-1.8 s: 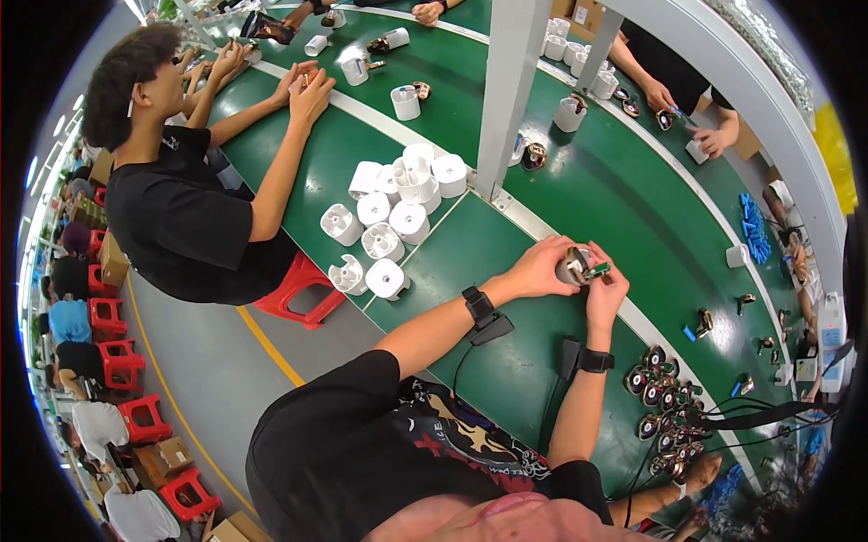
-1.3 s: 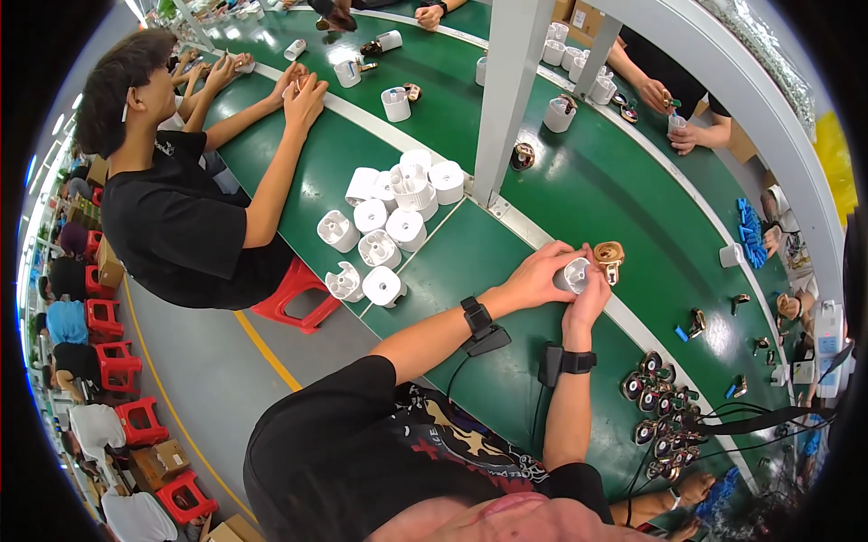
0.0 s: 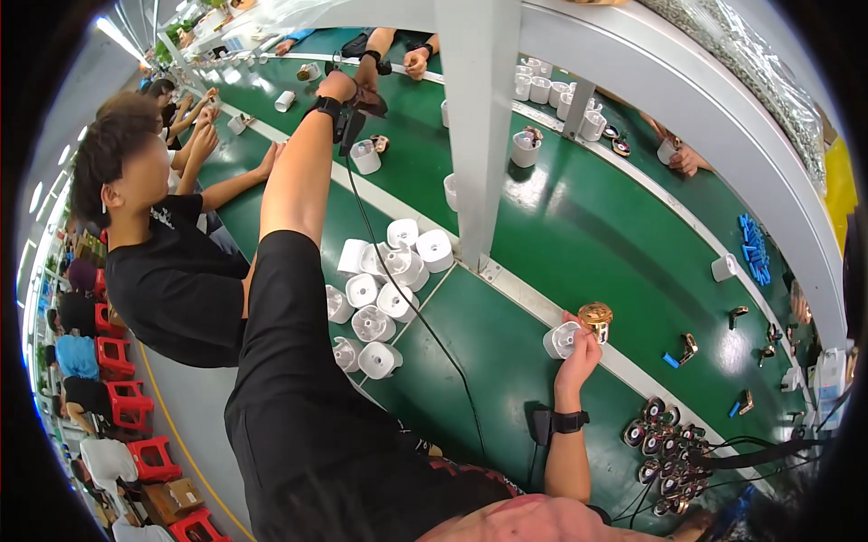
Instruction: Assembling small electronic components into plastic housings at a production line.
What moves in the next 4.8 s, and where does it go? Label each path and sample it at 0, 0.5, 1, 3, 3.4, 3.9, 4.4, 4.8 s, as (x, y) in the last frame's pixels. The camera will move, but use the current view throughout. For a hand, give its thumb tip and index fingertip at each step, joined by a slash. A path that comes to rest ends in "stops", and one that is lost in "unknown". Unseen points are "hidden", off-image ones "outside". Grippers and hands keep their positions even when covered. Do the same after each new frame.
white plastic housing: (562, 340) (563, 340) (560, 340) (565, 342) (558, 341) (574, 316) (545, 247) (545, 247)
gold speaker assembly with battery: (595, 320) (597, 320) (596, 319) (604, 318) (594, 322) (603, 314) (571, 249) (571, 249)
left hand: (349, 83)/(341, 84) (373, 99)/(370, 100) (385, 101)/(378, 101) outside (475, 380)/(478, 353) (555, 334)/(571, 284) (544, 278)/(538, 224) (511, 357)/(520, 331)
right hand: (581, 331)/(570, 319) (581, 336)/(570, 323) (584, 337)/(572, 326) (595, 316)/(583, 304) (582, 321)/(571, 310) (565, 328)/(571, 306) (617, 333)/(618, 324) (508, 331)/(502, 319)

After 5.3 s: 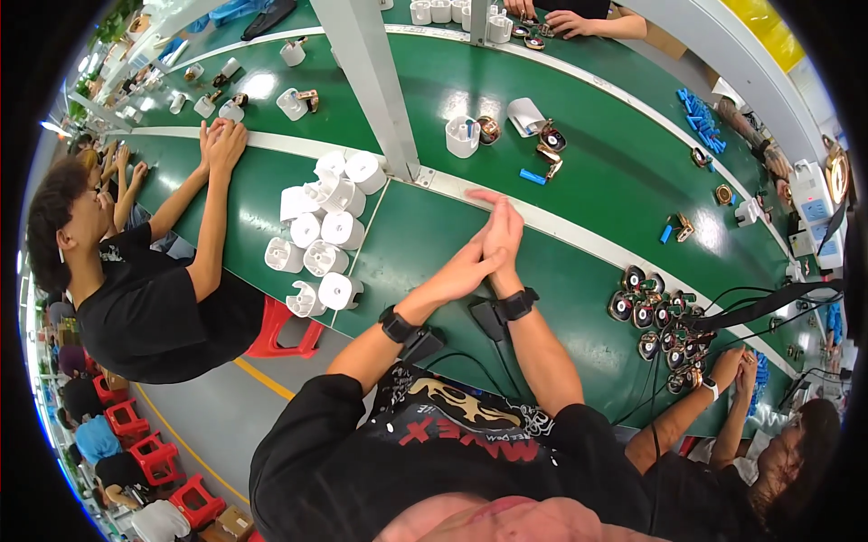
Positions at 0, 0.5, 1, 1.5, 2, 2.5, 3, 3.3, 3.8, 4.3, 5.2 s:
white plastic housing: (339, 291) (339, 291) (339, 291) (339, 291) (339, 292) (401, 282) (524, 192) (531, 194) stops
gold speaker assembly with battery: (551, 161) (551, 161) (537, 166) (552, 195) (545, 207) (551, 207) (611, 202) (609, 185) (602, 167) (586, 171) (579, 166)
left hand: (509, 260)/(500, 221) (452, 266)/(456, 230) (416, 319)/(423, 315) (328, 336)/(329, 343) (363, 298)/(350, 278) (420, 291)/(405, 261) (525, 224)/(517, 172) (527, 225)/(530, 175) (527, 232)/(535, 187) (521, 233)/(539, 196) (522, 232)/(540, 192)
right hand: (495, 200)/(473, 195) (536, 168)/(545, 191) (548, 172)/(540, 173) (561, 190)/(547, 177) (550, 192)/(536, 182) (550, 193)/(536, 183) (571, 197)/(566, 183) (565, 197)/(565, 181) (553, 197)/(549, 183) (549, 209)/(541, 196) (537, 204)/(535, 195)

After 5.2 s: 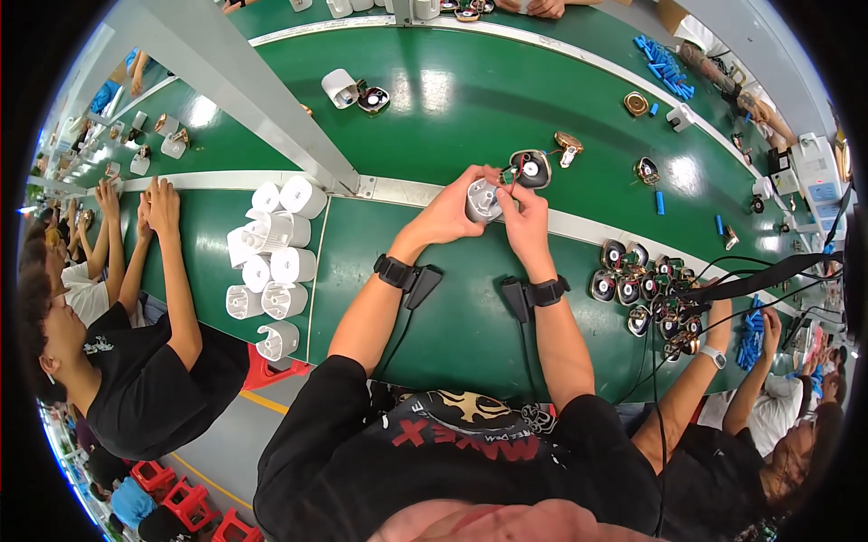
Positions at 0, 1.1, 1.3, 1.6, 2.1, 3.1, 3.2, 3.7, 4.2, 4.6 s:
white plastic housing: (484, 201) (411, 121) (381, 133) stops
gold speaker assembly with battery: (530, 168) (422, 89) (357, 111) stops
white plastic housing: (273, 230) (273, 230) (273, 230) (273, 230) (272, 213) (448, 221) (464, 211) (486, 218) stops
gold speaker assembly with battery: (567, 148) (567, 148) (542, 139) (507, 159) (509, 191) (544, 198) (550, 200) (536, 205) (505, 205) (512, 194)
left hand: (484, 225)/(496, 178) (427, 144)/(389, 104) (432, 194)/(398, 154) (325, 265)/(305, 249) (304, 219)/(246, 199) (461, 238)/(431, 179) (471, 233)/(446, 176) (487, 242)/(482, 183) stops
right hand: (496, 191)/(492, 181) (507, 156)/(513, 165) (503, 142)/(521, 149) (542, 159)/(532, 158) (537, 187)/(529, 183) (515, 190)/(507, 179) (509, 193)/(505, 177) (497, 197)/(498, 181) (488, 199)/(494, 186) (489, 206)/(489, 195)

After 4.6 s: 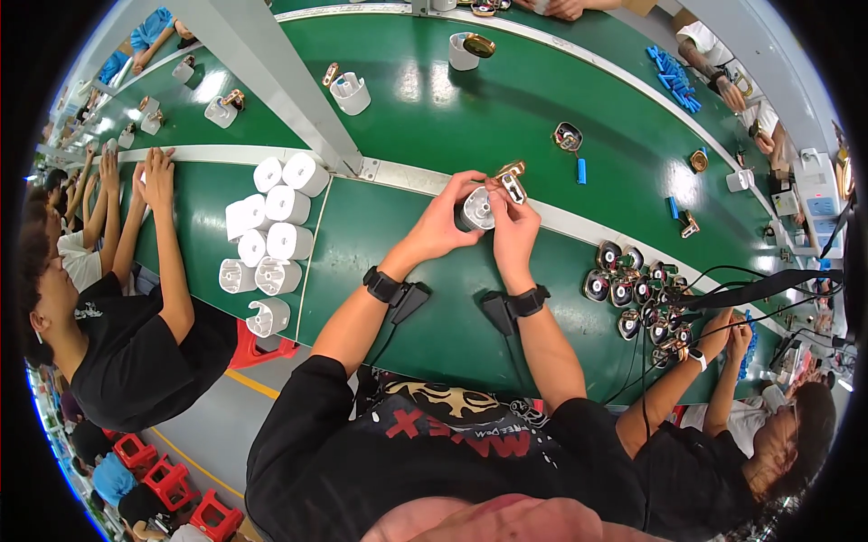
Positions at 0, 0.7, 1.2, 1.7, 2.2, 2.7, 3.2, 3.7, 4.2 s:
white plastic housing: (479, 209) (467, 166) (419, 133) stops
gold speaker assembly with battery: (511, 182) (494, 152) (428, 111) stops
white plastic housing: (305, 173) (305, 173) (305, 173) (311, 172) (436, 202) (490, 204) stops
gold speaker assembly with battery: (567, 137) (567, 137) (549, 145) (535, 190) (561, 187) (557, 183) (534, 173) (534, 179) (524, 181)
left hand: (483, 235)/(484, 175) (468, 189)/(457, 132) (388, 209)/(371, 165) (317, 188)/(304, 149) (445, 227)/(431, 167) (482, 229)/(487, 174) stops
right hand: (487, 198)/(488, 188) (519, 181)/(520, 175) (557, 168)/(553, 163) (528, 178)/(515, 165) (537, 174)/(527, 160) (515, 187)/(510, 172) (505, 189)/(498, 173) (506, 199)/(499, 182) (497, 198)/(492, 181)

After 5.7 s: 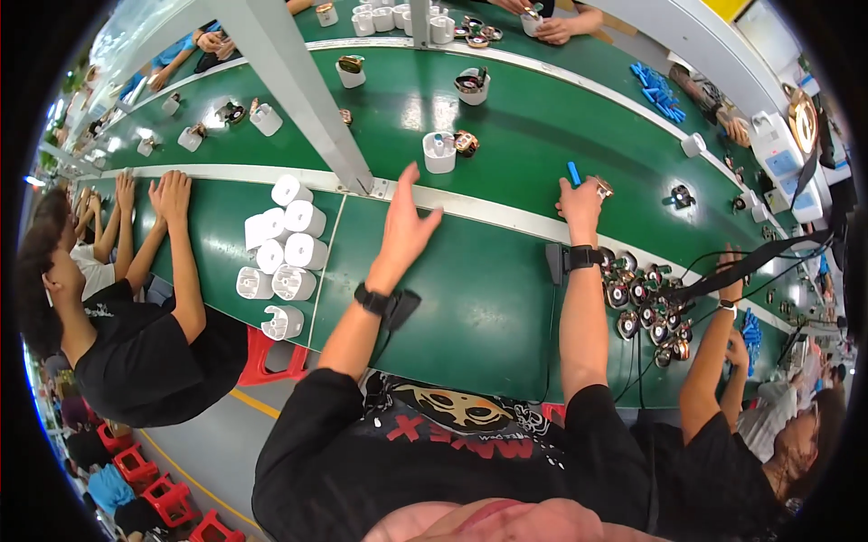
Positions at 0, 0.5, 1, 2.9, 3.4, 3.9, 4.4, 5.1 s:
white plastic housing: (304, 218) (304, 218) (307, 216) (494, 206) (493, 204) (507, 211) (513, 209) (472, 142)
gold speaker assembly with battery: (599, 188) (565, 181) (560, 189) (548, 176) (531, 182) (544, 203) (549, 198) (498, 137)
left hand: (437, 207)/(411, 163) (325, 260)/(307, 237) (316, 225)/(294, 200) (496, 229)/(493, 191) (497, 225)/(491, 190) (504, 246)/(492, 199) (506, 244)/(498, 200) (455, 211)/(435, 171)
right hand: (568, 181)/(574, 182) (558, 189)/(558, 190) (570, 206)/(569, 203) (518, 211)/(522, 206) (502, 212)/(503, 208) (516, 209)/(507, 193) (514, 209)/(502, 194) (491, 235)/(492, 223)

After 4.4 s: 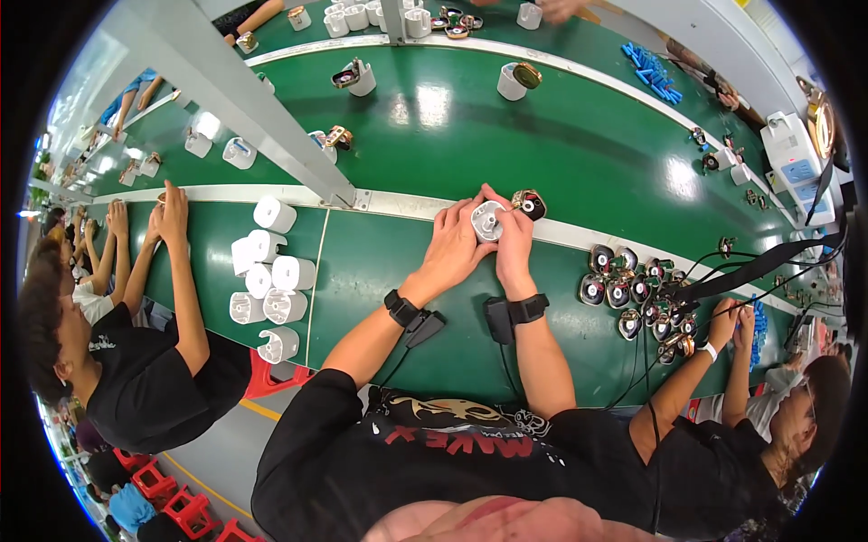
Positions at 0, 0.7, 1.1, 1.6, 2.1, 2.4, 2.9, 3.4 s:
white plastic housing: (488, 221) (436, 152) stops
gold speaker assembly with battery: (529, 205) (467, 140) stops
left hand: (493, 247)/(480, 201) (437, 215)/(412, 174) (413, 274)/(406, 249) (480, 218)/(480, 207) stops
right hand: (499, 208)/(485, 193) (475, 239)/(476, 225) (493, 227)/(486, 226) (493, 230)/(488, 228) (488, 235)/(485, 232) (489, 233)/(487, 230) stops

